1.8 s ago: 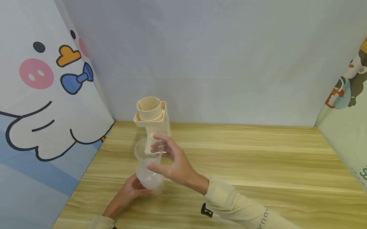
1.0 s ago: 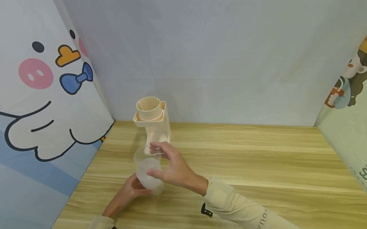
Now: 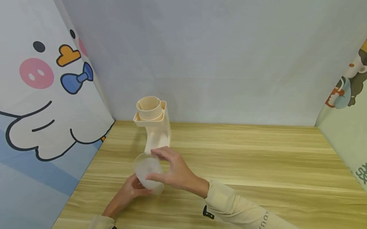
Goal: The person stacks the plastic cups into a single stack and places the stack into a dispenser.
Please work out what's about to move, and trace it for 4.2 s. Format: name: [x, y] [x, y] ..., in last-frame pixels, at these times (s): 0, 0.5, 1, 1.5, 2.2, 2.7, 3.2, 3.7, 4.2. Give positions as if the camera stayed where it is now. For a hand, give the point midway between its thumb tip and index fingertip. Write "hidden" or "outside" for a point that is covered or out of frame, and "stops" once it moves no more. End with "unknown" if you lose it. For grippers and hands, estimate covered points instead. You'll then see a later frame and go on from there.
stack of translucent plastic cups: [152, 179] [152, 179] [152, 178] [152, 177] [153, 175] [153, 173] [153, 168] [154, 162] [154, 152]
right hand: [149, 162] [149, 164] [150, 165] [152, 166] [157, 165] [157, 163] [158, 158] [160, 151] [159, 143]

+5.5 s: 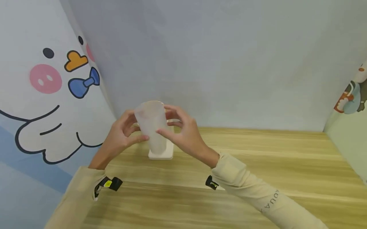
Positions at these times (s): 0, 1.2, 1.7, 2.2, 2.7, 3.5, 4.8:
stack of translucent plastic cups: [154, 126] [142, 94] [143, 90] [145, 90] [148, 93] [151, 99] [152, 106]
left hand: [146, 124] [134, 92] [134, 89] [138, 91] [140, 96] [144, 101] [143, 98]
right hand: [159, 119] [150, 88] [148, 84] [150, 85] [152, 87] [155, 92] [155, 95]

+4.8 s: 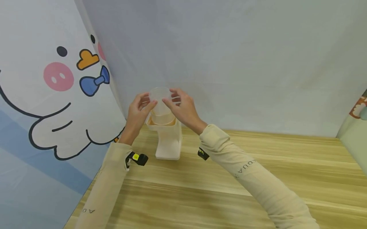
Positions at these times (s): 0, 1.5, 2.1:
left hand: [153, 98] [156, 105] [156, 106]
right hand: [165, 96] [167, 106] [168, 107]

